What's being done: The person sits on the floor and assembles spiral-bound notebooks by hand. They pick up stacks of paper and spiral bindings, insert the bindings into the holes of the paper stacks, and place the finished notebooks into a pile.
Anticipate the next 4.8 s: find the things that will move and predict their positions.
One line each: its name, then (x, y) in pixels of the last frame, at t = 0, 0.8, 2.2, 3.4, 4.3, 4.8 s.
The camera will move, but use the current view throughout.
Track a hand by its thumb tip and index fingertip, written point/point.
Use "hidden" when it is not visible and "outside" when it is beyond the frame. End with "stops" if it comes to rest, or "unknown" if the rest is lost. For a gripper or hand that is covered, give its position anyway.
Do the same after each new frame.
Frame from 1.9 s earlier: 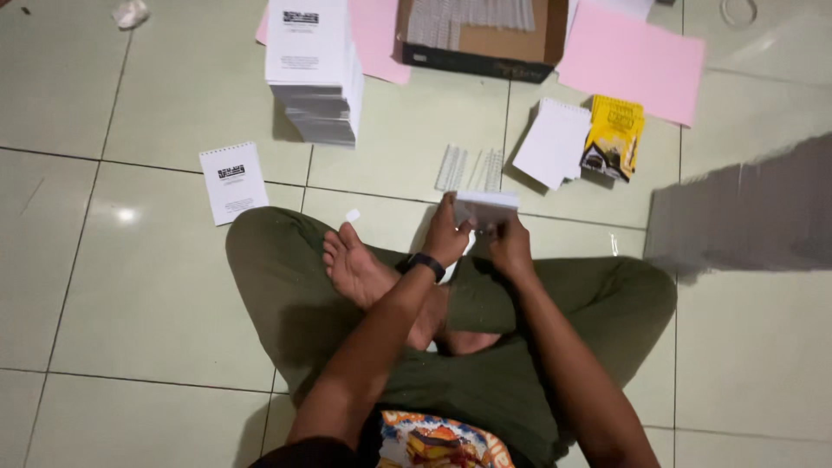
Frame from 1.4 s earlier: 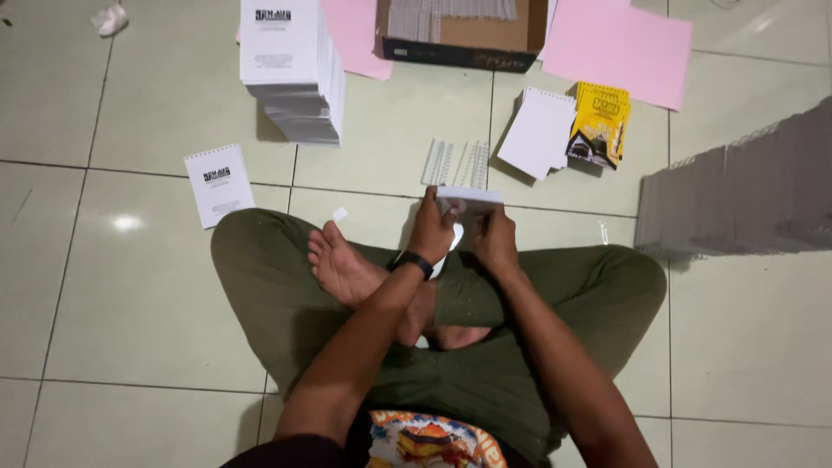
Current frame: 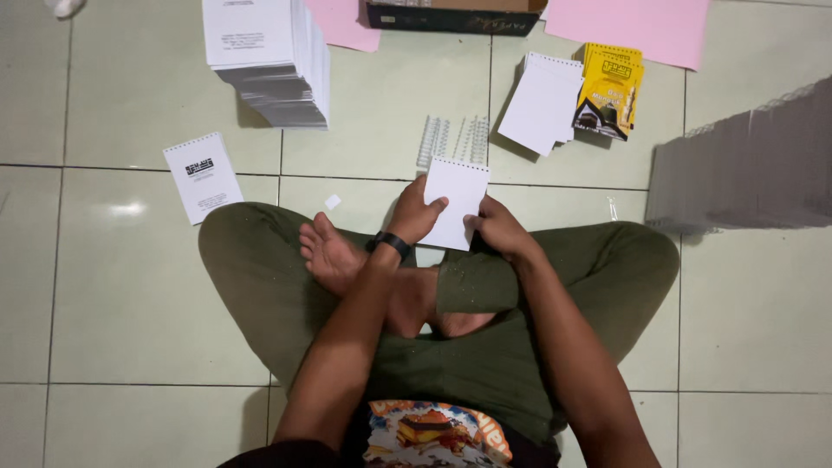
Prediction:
white hole-punched paper stack: (454, 204) (462, 188) (462, 203) (463, 200) (485, 228) (443, 198)
left hand: (451, 199)/(434, 178) (449, 196)/(434, 173) (454, 207)/(427, 151) (453, 197)/(447, 174) (460, 227)/(453, 197) (458, 231)/(469, 235)
right hand: (466, 220)/(460, 202) (477, 202)/(479, 204) (481, 193)/(499, 166) (480, 193)/(505, 153) (500, 265)/(515, 253) (459, 208)/(462, 193)

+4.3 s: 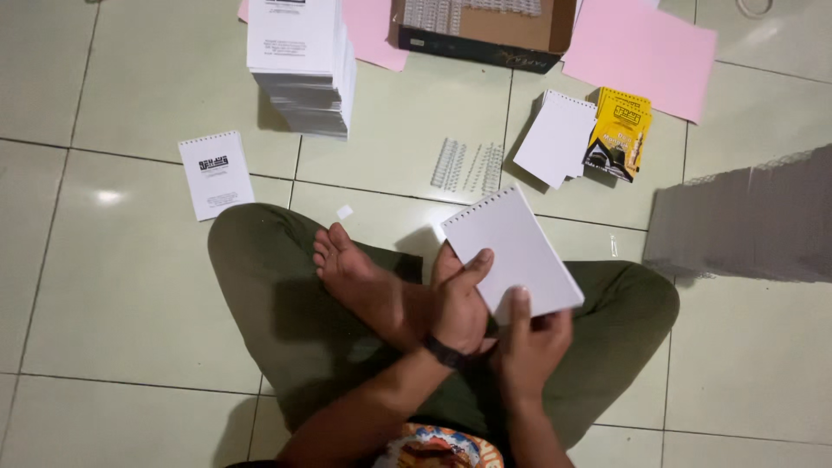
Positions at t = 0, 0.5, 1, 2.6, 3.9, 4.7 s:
white hole-punched paper stack: (512, 255) (462, 220) (452, 217) (552, 309) (550, 386) (488, 357)
left hand: (492, 251)/(484, 221) (472, 253)/(483, 259) (469, 247)/(486, 240) (505, 324)/(493, 289) (486, 375)/(512, 371) (489, 367)/(496, 352)
right hand: (523, 291)/(535, 282) (478, 232)/(482, 217) (467, 230)/(469, 210) (568, 358)/(588, 306) (570, 380)/(621, 354) (496, 382)/(486, 372)

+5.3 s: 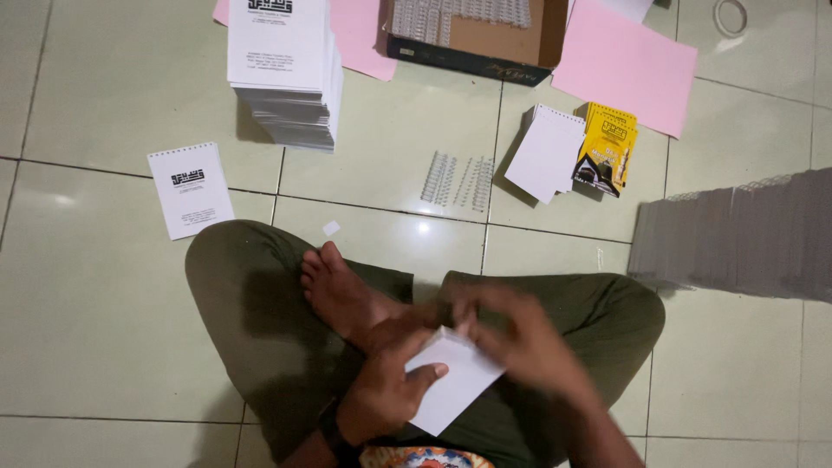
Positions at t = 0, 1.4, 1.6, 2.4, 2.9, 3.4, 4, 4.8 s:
white hole-punched paper stack: (451, 378) (474, 404) (475, 413) (479, 428) (479, 450) (486, 455) (498, 467) outside
white wire spiral binding: (467, 182) (500, 338) (502, 344) (518, 369) (501, 375) (508, 385) (525, 406) (535, 436)
left hand: (444, 364)/(448, 333) (474, 375)/(470, 354) (479, 385)/(475, 356) (479, 411)/(479, 380) (478, 429)/(477, 404) (480, 440)/(480, 408) (490, 456)/(503, 392) outside/(499, 390)
right hand: (459, 318)/(451, 295) (509, 352)/(506, 332) (508, 356)/(507, 337) (507, 371)/(513, 361) (489, 381)/(481, 371) (491, 390)/(486, 384) (493, 400)/(500, 396) (497, 410)/(511, 413)

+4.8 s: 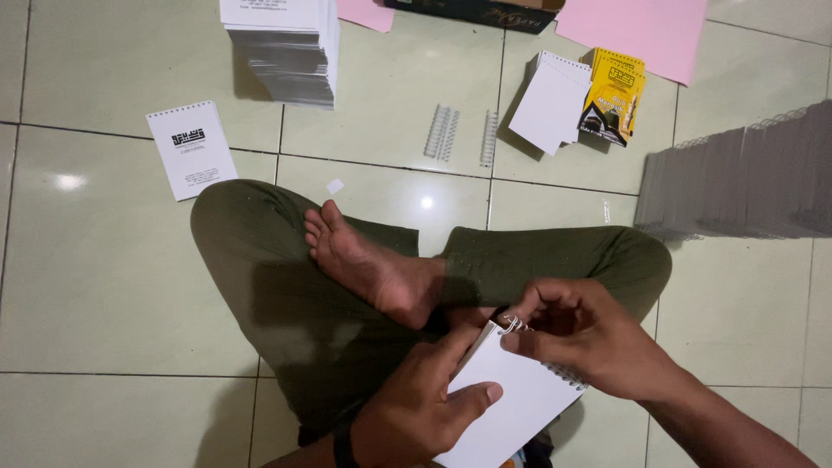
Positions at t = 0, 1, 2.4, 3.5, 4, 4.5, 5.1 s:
white hole-punched paper stack: (510, 396) (505, 406) (504, 397) (507, 391) (502, 387) (527, 383) (527, 366)
white wire spiral binding: (541, 351) (540, 361) (528, 331) (533, 324) (528, 321) (549, 378) (563, 362)
left hand: (494, 386)/(505, 317) (490, 400)/(496, 314) (495, 393)/(519, 322) (495, 378)/(495, 347) (488, 376)/(490, 347) (482, 393)/(509, 363) (474, 377)/(512, 340)
right hand: (503, 337)/(517, 339) (501, 343)/(499, 348) (513, 336)/(508, 337) (519, 340)/(549, 347) (514, 348)/(529, 341) (553, 401)/(551, 371) (563, 393)/(564, 354)

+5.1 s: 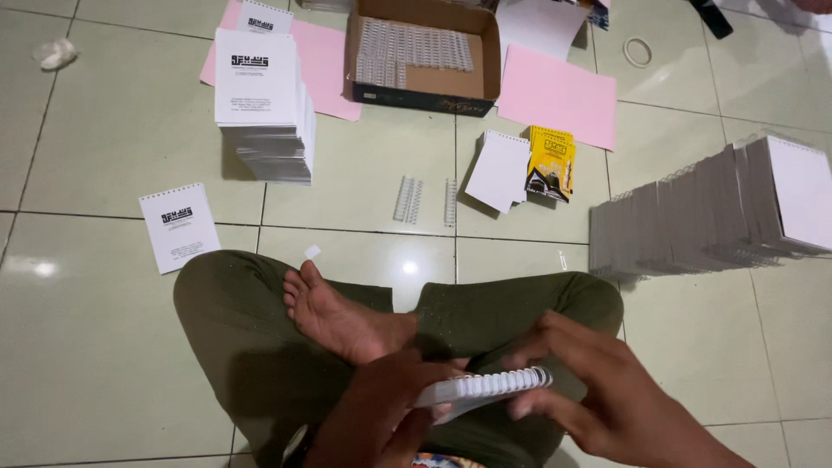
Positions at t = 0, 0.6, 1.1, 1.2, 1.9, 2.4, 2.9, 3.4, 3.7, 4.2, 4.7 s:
white hole-punched paper stack: (478, 393) (478, 384) (505, 394) (501, 387) (529, 384) (542, 389) (515, 383) (502, 372) (505, 366) (499, 361) (490, 369)
white wire spiral binding: (504, 382) (510, 374) (537, 393) (535, 387) (560, 396) (573, 407) (549, 391) (543, 371) (543, 364) (528, 353) (527, 358)
left hand: (437, 412)/(466, 373) (445, 397)/(471, 365) (452, 411)/(505, 369) (456, 401)/(504, 366) (513, 375)/(534, 353) (526, 372)/(530, 359) (497, 389)/(509, 364) (476, 381)/(492, 352) (468, 381)/(494, 351) (475, 369)/(484, 339) (468, 371)/(479, 344)
right hand: (507, 410)/(505, 375) (521, 394)/(519, 366) (549, 392)/(534, 371) (544, 392)/(534, 365) (538, 406)/(546, 373) (555, 414)/(560, 389) (536, 397)/(546, 375) (552, 378)/(554, 359) (551, 371)/(554, 359) (542, 361)/(552, 346) (541, 374)/(556, 356)

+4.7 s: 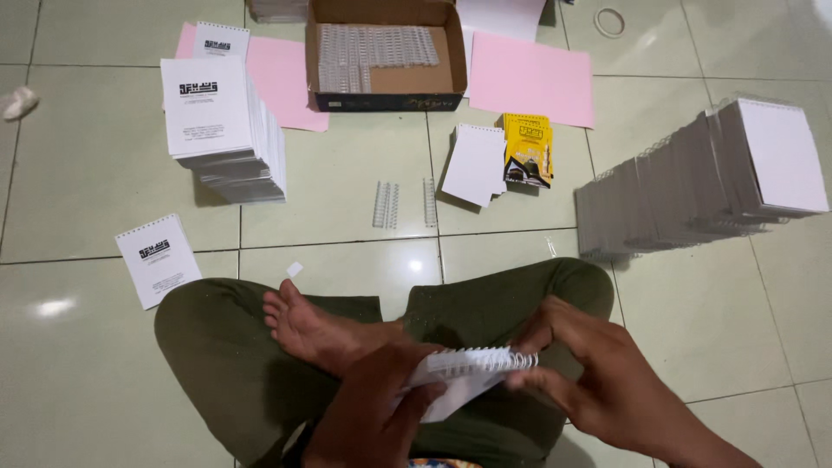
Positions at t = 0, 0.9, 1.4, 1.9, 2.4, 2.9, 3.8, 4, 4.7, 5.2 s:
white hole-punched paper stack: (458, 380) (473, 401) (438, 383) (440, 370) (477, 386) (461, 379) (449, 382) (451, 380) (447, 373) (444, 368)
white wire spiral binding: (494, 365) (495, 429) (502, 433) (496, 413) (493, 383) (477, 362) (473, 357) (475, 361) (464, 362) (467, 351)
left hand: (435, 385)/(448, 354) (460, 462)/(463, 388) (461, 417)/(467, 404) (456, 389)/(464, 381) (442, 401)/(471, 370) (425, 388)/(447, 366) (437, 387)/(445, 355) (443, 388)/(456, 357) (425, 383)/(452, 359) (420, 370)/(430, 346)
right hand: (509, 381)/(523, 361) (511, 420)/(497, 379) (508, 420)/(496, 391) (502, 420)/(480, 378) (492, 397)/(483, 367) (491, 387)/(476, 361) (464, 374)/(466, 360) (462, 370)/(478, 364) (470, 376)/(461, 353) (483, 367)/(478, 348)

